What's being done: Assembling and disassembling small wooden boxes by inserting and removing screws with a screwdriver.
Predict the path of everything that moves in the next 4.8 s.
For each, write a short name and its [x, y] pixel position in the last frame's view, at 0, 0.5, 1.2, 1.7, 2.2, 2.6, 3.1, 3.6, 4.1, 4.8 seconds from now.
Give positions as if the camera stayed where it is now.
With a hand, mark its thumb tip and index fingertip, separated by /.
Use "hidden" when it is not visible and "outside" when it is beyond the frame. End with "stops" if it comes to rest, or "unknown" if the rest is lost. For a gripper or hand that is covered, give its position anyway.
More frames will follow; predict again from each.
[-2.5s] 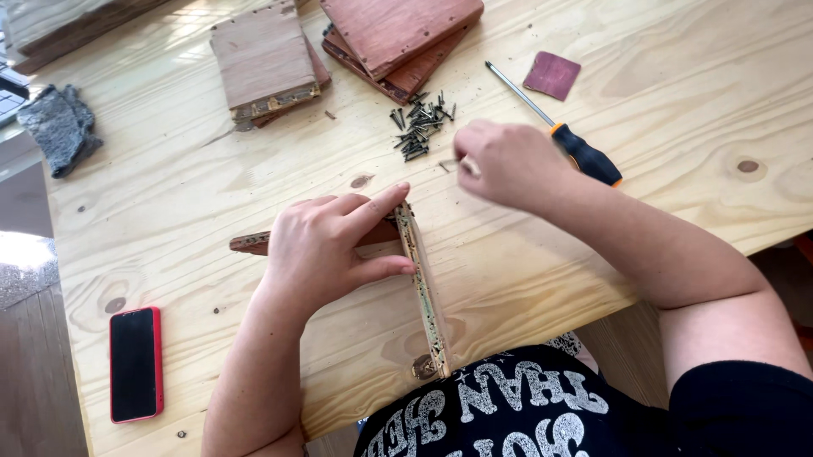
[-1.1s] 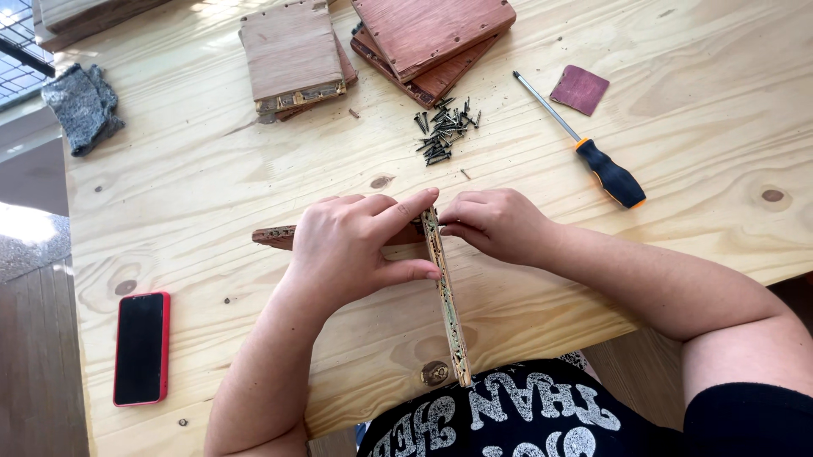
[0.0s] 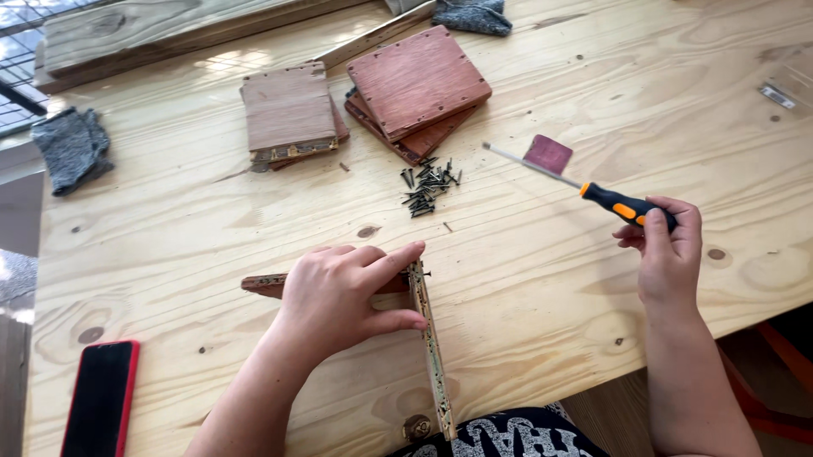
black and orange screwdriver: [587, 190] [580, 248] [559, 255] [559, 241] [551, 250] [551, 248] [553, 251] [545, 247] [542, 245] [560, 234]
small black screw: [426, 274] [429, 270] [432, 273] [429, 273] [426, 278] [442, 272] [454, 269] [441, 271] [434, 272] hidden
left hand: [427, 324]/[418, 249] [428, 320]/[419, 247] [431, 321]/[420, 248] [429, 323]/[422, 248] [378, 278]/[403, 243] [368, 280]/[401, 247] [369, 280]/[402, 246] [368, 281]/[406, 248] [364, 281]/[403, 248] [376, 266]/[386, 268]
right hand: [651, 210]/[650, 200] [650, 223]/[650, 233] [623, 226]/[623, 236] [641, 206]/[642, 210] [619, 243]/[612, 221] [621, 230]/[606, 221] [617, 213]/[609, 241] [615, 236]/[613, 214] [611, 229]/[599, 219] [628, 225]/[613, 204]

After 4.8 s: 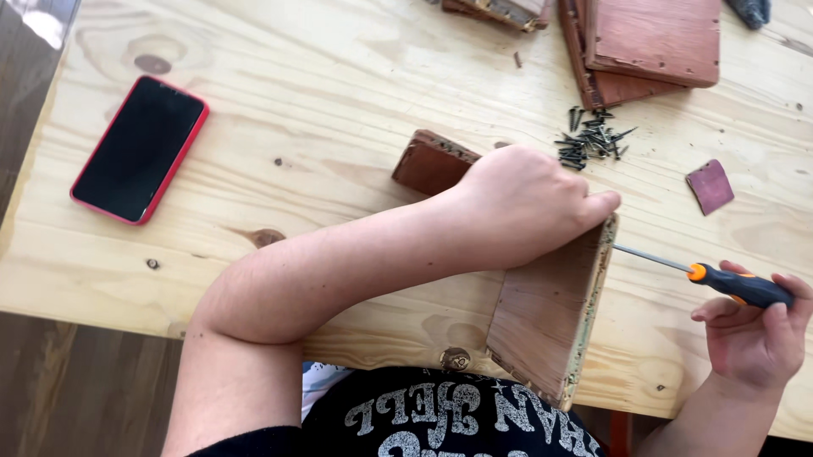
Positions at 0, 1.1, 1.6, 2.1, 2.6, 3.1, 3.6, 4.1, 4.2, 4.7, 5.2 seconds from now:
black and orange screwdriver: [697, 273] [688, 272] [675, 264] [667, 267] [682, 279] [678, 275] [679, 269] [680, 260] [683, 258] [673, 260] [670, 260]
L-shaped pair of wooden panels: [582, 255] [585, 252] [579, 243] [578, 243] [579, 243] [578, 241] [572, 243] [571, 243] [570, 241] [573, 246] [582, 247]
left hand: [563, 200]/[573, 209] [533, 196]/[537, 208] [530, 196]/[528, 201] [533, 195]/[529, 198] [537, 204]/[530, 198] [536, 200]/[533, 197] [532, 206]/[530, 194] [527, 205]/[529, 195] [527, 205]/[527, 196] [529, 202]/[533, 197] [524, 194]/[540, 200]
right hand: [771, 306]/[773, 279] [779, 293]/[758, 273] [771, 273]/[741, 271] [772, 271]/[733, 290] [739, 280]/[778, 288] [701, 277]/[730, 285] [765, 276]/[752, 276] [771, 287]/[771, 260] [759, 292]/[768, 267] [745, 288]/[740, 263] unknown

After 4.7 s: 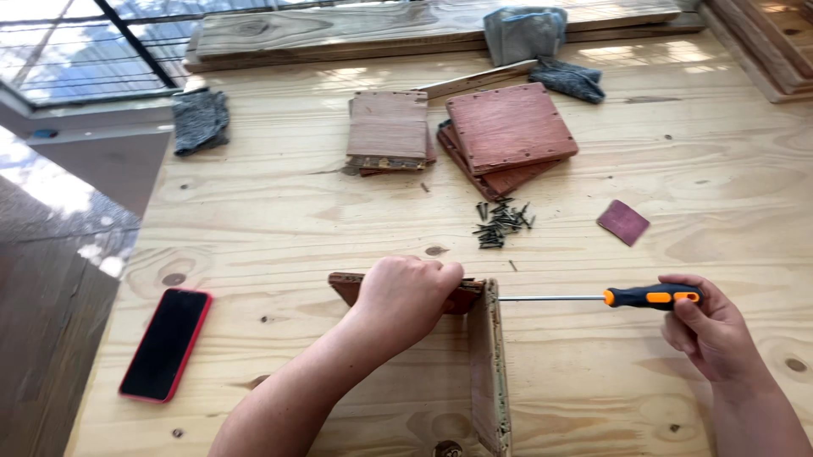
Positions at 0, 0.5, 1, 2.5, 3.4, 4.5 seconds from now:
black and orange screwdriver: [610, 297] [610, 297] [611, 297] [611, 298] [588, 291] [587, 286]

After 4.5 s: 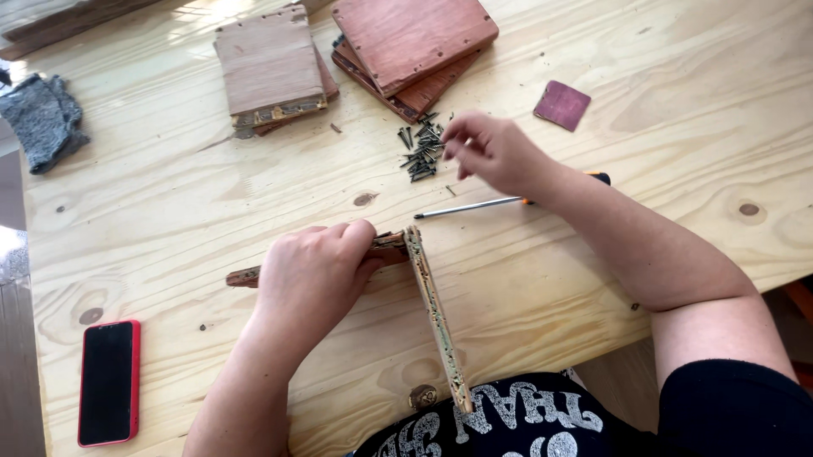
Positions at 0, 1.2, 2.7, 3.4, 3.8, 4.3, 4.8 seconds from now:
right hand: [455, 145]/[447, 134] [437, 234]/[445, 234] [436, 254]/[437, 239] [430, 241]/[438, 242] [430, 258]/[431, 240] [455, 237]/[453, 213] [578, 207]/[570, 179]

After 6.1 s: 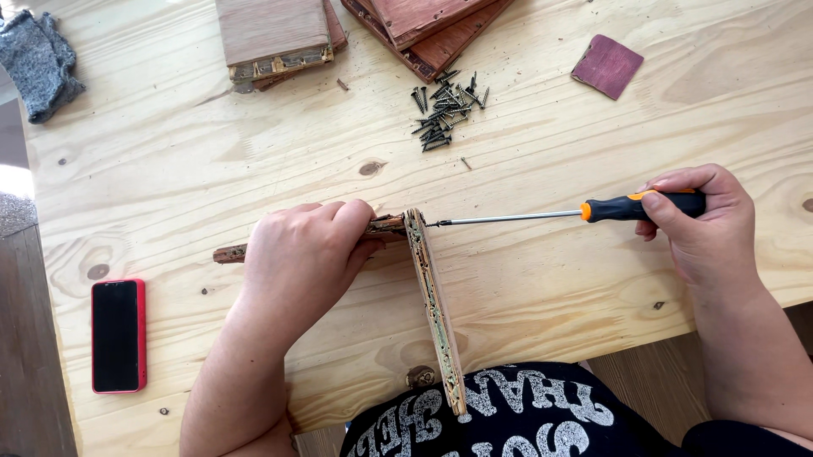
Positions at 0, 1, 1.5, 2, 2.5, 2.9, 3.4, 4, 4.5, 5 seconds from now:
black and orange screwdriver: [587, 211] [583, 210] [575, 205] [571, 194] [571, 193] [567, 192] [560, 196] [562, 204] [560, 197] [565, 198]
left hand: [375, 239]/[345, 235] [374, 235]/[344, 235] [359, 237]/[347, 239] [349, 238]/[349, 244] [359, 238]/[342, 244] [366, 237]/[342, 239] [357, 237]/[342, 246] stops
right hand: [646, 198]/[664, 193] [690, 176]/[667, 182] [681, 195]/[686, 163] [689, 140]/[675, 145] [673, 155]/[665, 166] [667, 166]/[656, 158] [662, 173]/[661, 148] [683, 167]/[662, 165] [671, 170]/[663, 147] [663, 166]/[660, 159]

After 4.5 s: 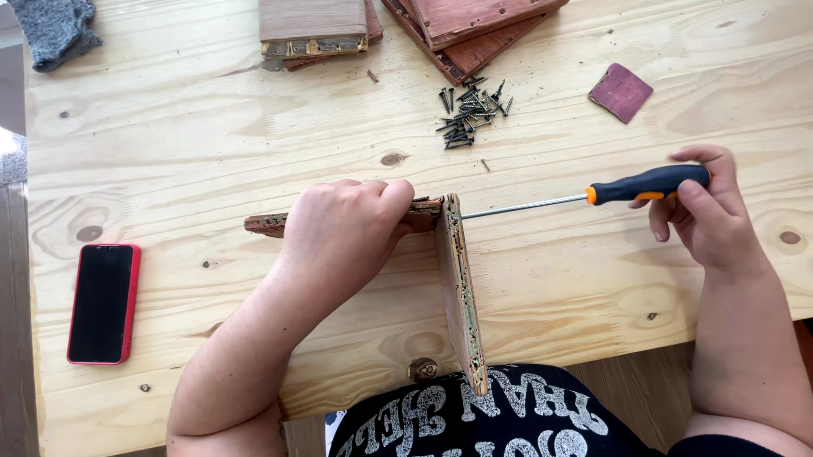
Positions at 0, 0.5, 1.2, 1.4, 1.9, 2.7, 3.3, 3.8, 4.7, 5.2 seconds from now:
black and orange screwdriver: [592, 194] [597, 195] [602, 194] [606, 192] [607, 190] [595, 193] [561, 272] [561, 272] [588, 240] [590, 191]
small black screw: hidden hidden hidden hidden hidden [505, 99] [505, 99] [498, 90] [464, 194] [444, 212]
left hand: [392, 213]/[382, 218] [394, 214]/[381, 216] [407, 217]/[384, 210] [409, 220]/[384, 212] [410, 218]/[382, 212] [404, 219]/[380, 212] [397, 229]/[389, 206] [403, 243]/[397, 195] [437, 227]/[431, 216] [435, 225]/[432, 215]
right hand: [688, 183]/[679, 163] [681, 179]/[676, 173] [675, 187]/[673, 164] [685, 180]/[679, 167] [691, 182]/[680, 166] [662, 177]/[660, 162] [510, 99]/[509, 78] [513, 96]/[511, 87] [463, 224]/[463, 221] [447, 211]/[456, 208]

